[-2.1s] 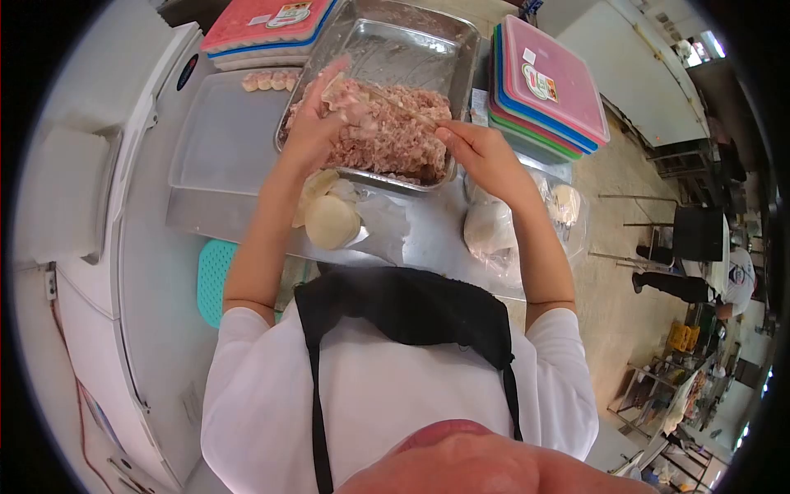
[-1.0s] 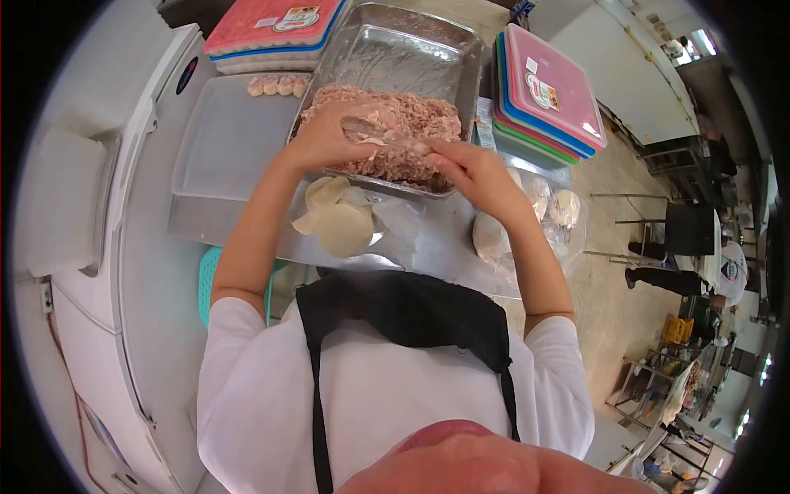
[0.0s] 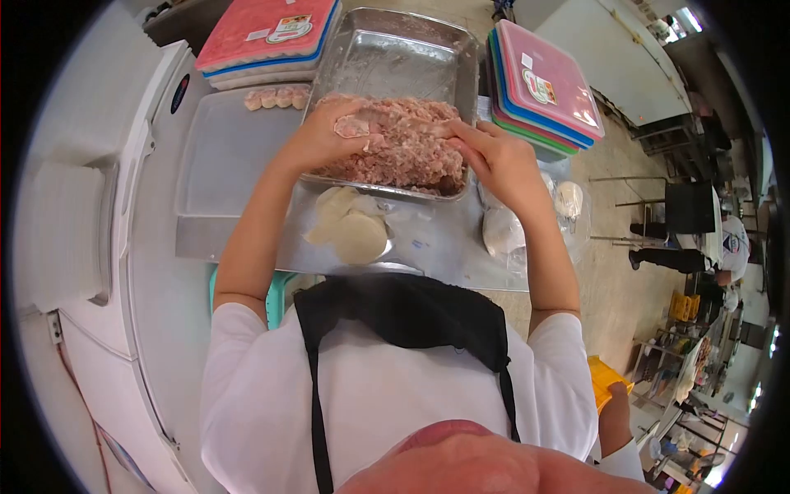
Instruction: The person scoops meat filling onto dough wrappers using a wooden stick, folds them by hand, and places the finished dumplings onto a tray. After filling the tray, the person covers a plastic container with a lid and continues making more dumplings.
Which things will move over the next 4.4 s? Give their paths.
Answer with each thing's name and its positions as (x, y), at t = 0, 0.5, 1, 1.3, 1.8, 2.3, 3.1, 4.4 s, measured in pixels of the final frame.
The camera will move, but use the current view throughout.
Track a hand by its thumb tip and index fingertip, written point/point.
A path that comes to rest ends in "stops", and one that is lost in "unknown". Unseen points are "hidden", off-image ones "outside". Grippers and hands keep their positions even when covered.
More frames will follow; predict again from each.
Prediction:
wooden stick: (420, 122) (432, 126) (446, 136) (389, 144) (327, 144) (346, 174) hidden (453, 152)
meat-filled dumpling: (352, 127) (258, 123) (241, 102) stops
round dough wrapper / dumpling: hidden hidden hidden (318, 197) (336, 207) (291, 198) (249, 176) (373, 138)
left hand: (369, 144)/(364, 105) (263, 134)/(256, 115) (242, 106)/(228, 83) (246, 104)/(232, 82) (338, 216)/(341, 206) (278, 191)/(286, 181) (242, 169)/(248, 154) (344, 106)/(372, 98)
right hand: (450, 151)/(442, 134) (459, 154)/(461, 145) (449, 160)/(452, 154) (412, 160)/(415, 147) (353, 153)/(359, 150) (371, 172)/(382, 177) (354, 171)/(361, 168) (467, 182)/(460, 163)

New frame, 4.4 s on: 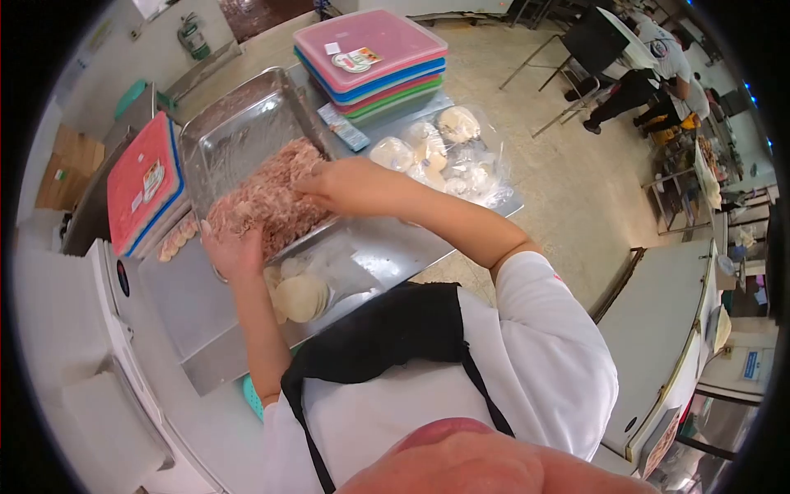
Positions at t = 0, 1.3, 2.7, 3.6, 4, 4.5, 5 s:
wooden stick: (286, 189) (286, 216) (202, 263) (234, 250) (224, 259) (245, 251) (251, 260)
round dough wrapper / dumpling: (235, 226) (257, 233) (172, 278) (154, 261) stops
left hand: (202, 220)/(221, 195) (272, 236)/(254, 206) (187, 284)/(178, 266) (160, 261)/(143, 250) (263, 304)/(263, 292) (268, 289)/(261, 280) (235, 300)/(237, 293)
right hand: (314, 202)/(302, 190) (321, 209)/(311, 201) (231, 266)/(231, 249) (255, 250)/(266, 239) (244, 254)/(248, 250) (265, 240)/(274, 234) (265, 255)/(276, 249)

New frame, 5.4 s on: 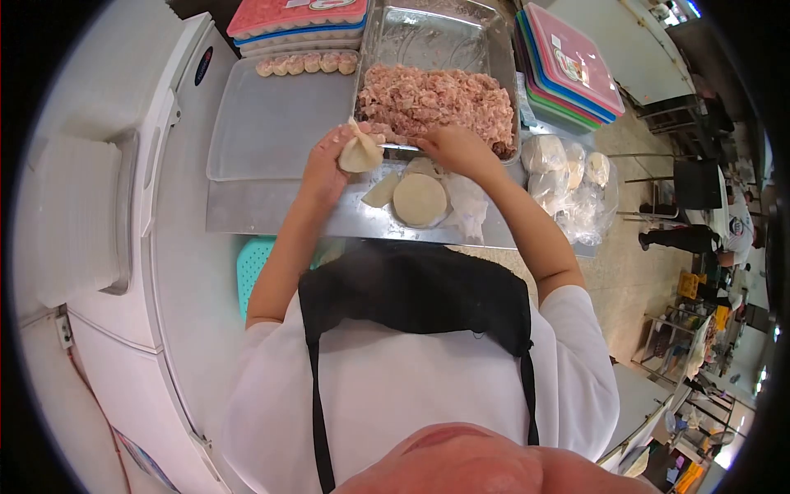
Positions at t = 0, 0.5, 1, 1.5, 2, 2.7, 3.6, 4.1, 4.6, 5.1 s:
wooden stick: (401, 137) (431, 101) (449, 105) (472, 96) (466, 100) (479, 108) (517, 110) (516, 95) (520, 93) (498, 93)
round dough wrapper / dumpling: (359, 151) (418, 125) (436, 128) (434, 132) (441, 132) (416, 130) (472, 123) (482, 138) (464, 98) (455, 105)
left hand: (347, 130)/(364, 125) (422, 115)/(424, 109) (432, 121)/(435, 115) (420, 126)/(422, 121) (426, 121)/(424, 121) (434, 113)/(437, 112) (483, 105)/(485, 103) (475, 123)/(477, 121) (474, 99)/(464, 87) (443, 82)/(453, 77)
right hand: (423, 144)/(431, 148) (424, 130)/(425, 122) (441, 133)/(446, 133) (463, 131)/(462, 137) (467, 134)/(460, 138) (492, 127)/(468, 137) (511, 133)/(506, 130) (518, 118)/(512, 118) (541, 111)/(520, 116) (516, 121)/(500, 117)

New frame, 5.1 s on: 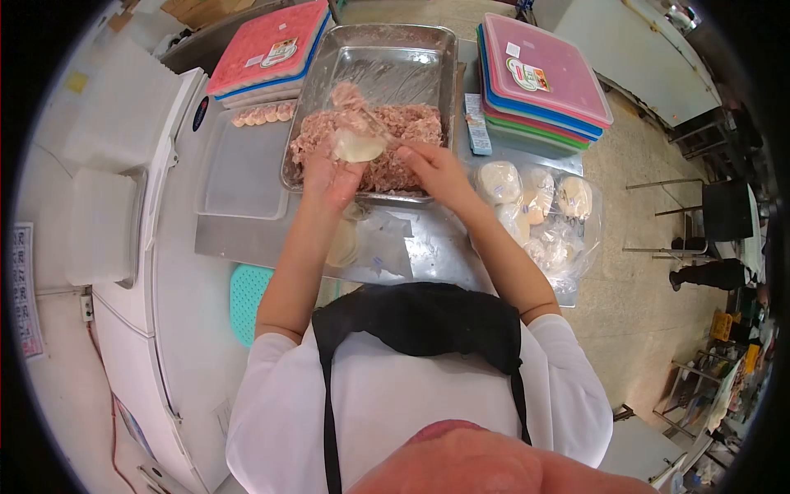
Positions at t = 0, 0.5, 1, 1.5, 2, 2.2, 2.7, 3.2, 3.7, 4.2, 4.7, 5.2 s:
wooden stick: (380, 127) (369, 155) (380, 134) (379, 159) (403, 150) (349, 179) (284, 152) (338, 165) (365, 158) (331, 168) (328, 154) (327, 178)
round dough wrapper / dumpling: (358, 146) (326, 142) (329, 131) (339, 166) (320, 160) (319, 170) (258, 162) (228, 142) (227, 120) stops
round dough wrapper / dumpling: (309, 233) (309, 233) (309, 233) (309, 233) (309, 233) (309, 233) (309, 233) (309, 233) (309, 233) (309, 233) (309, 228) (291, 215)
left hand: (323, 129)/(345, 119) (286, 133)/(325, 118) (345, 142)/(331, 103) (348, 178)/(349, 148) (338, 171)/(334, 136) (336, 189)/(345, 153) (273, 175)/(277, 146) (236, 151)/(234, 136) (229, 123)/(222, 103) (244, 167)/(247, 154) (304, 233)/(306, 225) (278, 215)/(284, 212)
right hand: (401, 154)/(393, 151) (412, 172)/(410, 158) (420, 154)/(418, 156) (418, 165)/(415, 158) (446, 167)/(442, 155) (398, 198)/(392, 184) (313, 179)/(318, 159) (346, 192)/(355, 184) (364, 204)/(371, 194) (352, 171)/(368, 174) (355, 162)/(361, 161) (338, 181)/(355, 182)

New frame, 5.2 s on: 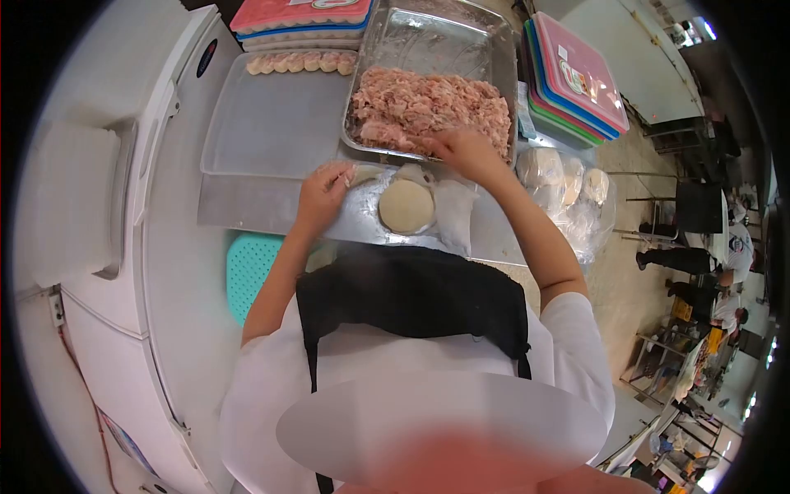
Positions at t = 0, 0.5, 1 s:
wooden stick: (411, 140) (422, 101) (429, 105)
round dough wrapper / dumpling: (360, 175) (374, 113) (394, 90)
left hand: (347, 174)/(350, 171) (352, 98)/(371, 93) (344, 65)/(393, 66)
right hand: (430, 144)/(439, 148) (442, 123)/(440, 136) (468, 144)/(467, 132)

